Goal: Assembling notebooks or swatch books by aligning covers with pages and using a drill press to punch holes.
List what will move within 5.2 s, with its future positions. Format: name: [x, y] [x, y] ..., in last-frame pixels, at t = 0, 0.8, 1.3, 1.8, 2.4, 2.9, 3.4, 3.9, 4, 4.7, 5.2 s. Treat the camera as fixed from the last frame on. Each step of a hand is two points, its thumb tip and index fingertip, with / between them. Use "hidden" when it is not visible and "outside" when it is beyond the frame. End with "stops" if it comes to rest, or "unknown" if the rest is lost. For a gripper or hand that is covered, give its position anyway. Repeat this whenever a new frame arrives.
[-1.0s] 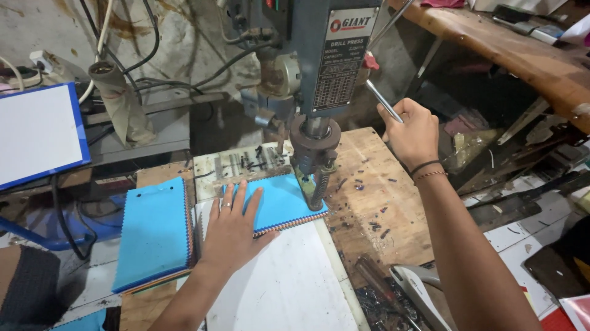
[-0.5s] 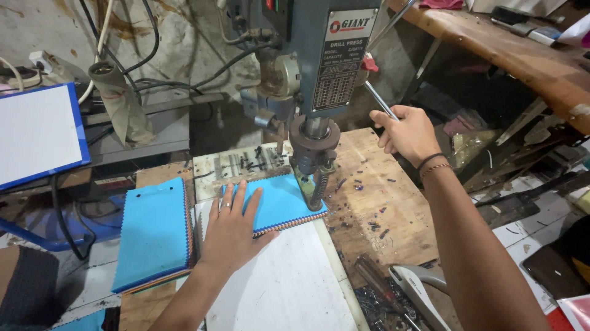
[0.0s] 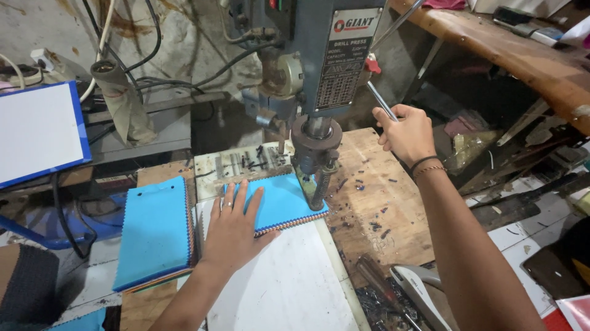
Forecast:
right hand: [378, 115]/[378, 126] [375, 114]/[374, 127] [373, 114]/[371, 129] [373, 114]/[370, 129] [372, 115]/[367, 128] [371, 113]/[366, 126] [370, 111]/[365, 124] [370, 111]/[364, 124] [369, 112]/[364, 124] [367, 102]/[361, 124] [366, 109]/[361, 128]

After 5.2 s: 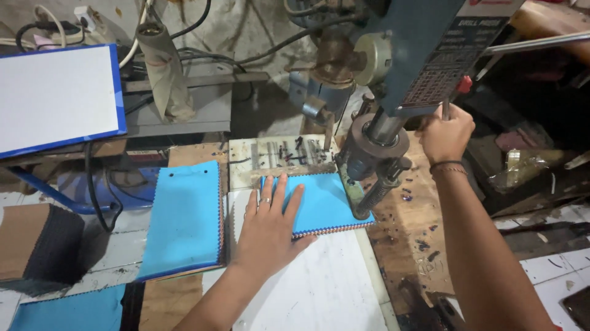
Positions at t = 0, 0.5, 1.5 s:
drill press feed handle with red knobs: [446, 103] [477, 60] [481, 71]
left hand: [316, 238]/[300, 185] [315, 240]/[299, 188] [281, 241]/[289, 201]
right hand: [435, 110]/[426, 132] [560, 49]/[576, 42] [426, 206]/[417, 220]

